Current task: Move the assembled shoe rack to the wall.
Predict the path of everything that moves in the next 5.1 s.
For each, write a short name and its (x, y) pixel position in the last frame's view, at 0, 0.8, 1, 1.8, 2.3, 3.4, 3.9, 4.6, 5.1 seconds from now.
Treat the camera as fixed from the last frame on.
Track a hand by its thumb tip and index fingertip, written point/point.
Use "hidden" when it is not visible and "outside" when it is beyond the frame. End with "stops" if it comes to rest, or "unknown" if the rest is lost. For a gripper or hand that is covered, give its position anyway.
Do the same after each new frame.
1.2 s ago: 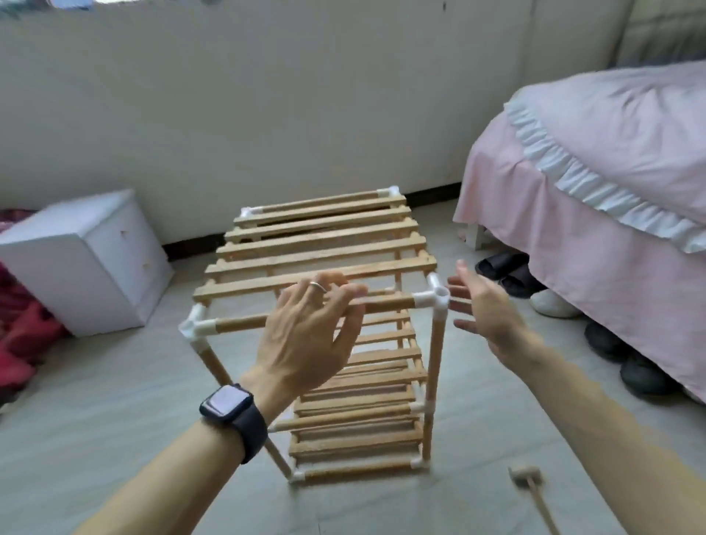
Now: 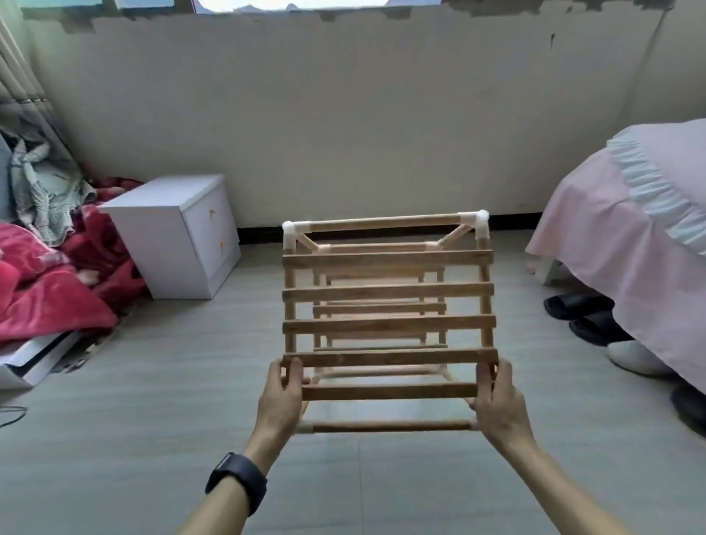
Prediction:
wooden slatted shoe rack: (388, 320) (381, 358) (380, 359) (382, 338) (389, 322) (394, 353) (375, 289) (395, 196) (587, 69)
left hand: (297, 355)/(302, 363) (303, 481)/(310, 475) (296, 481)/(293, 466) (298, 364)/(301, 397) (312, 383)/(295, 378) (315, 221)/(310, 241) (318, 212)/(306, 216) (324, 187)/(306, 200) (411, 22)/(399, 108)
right hand: (483, 362)/(481, 364) (464, 479)/(457, 472) (484, 473)/(478, 463) (473, 371)/(475, 398) (485, 427)/(487, 438) (498, 256)/(479, 249) (439, 219)/(439, 224) (478, 203)/(489, 227) outside

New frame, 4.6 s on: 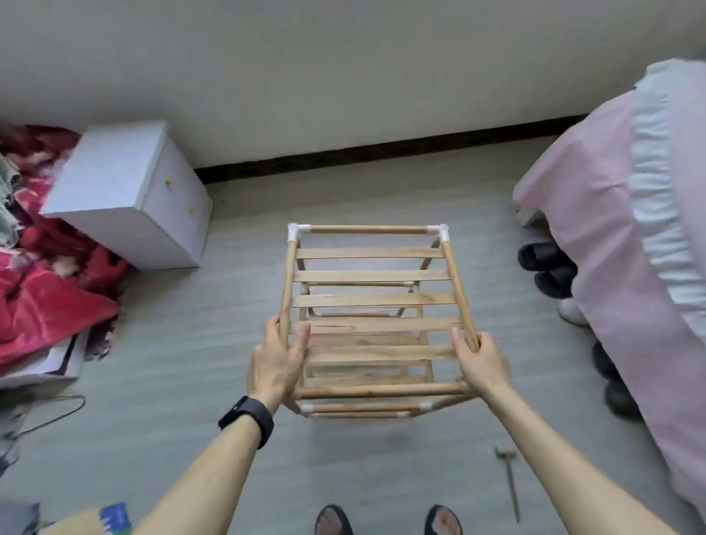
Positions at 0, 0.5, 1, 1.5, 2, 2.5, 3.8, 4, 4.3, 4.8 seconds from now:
wooden slatted shoe rack: (375, 325) (535, 524) hidden hidden hidden hidden hidden hidden hidden hidden
left hand: (304, 324)/(287, 317) (385, 409)/(375, 452) unknown
right hand: (454, 328)/(461, 350) outside unknown

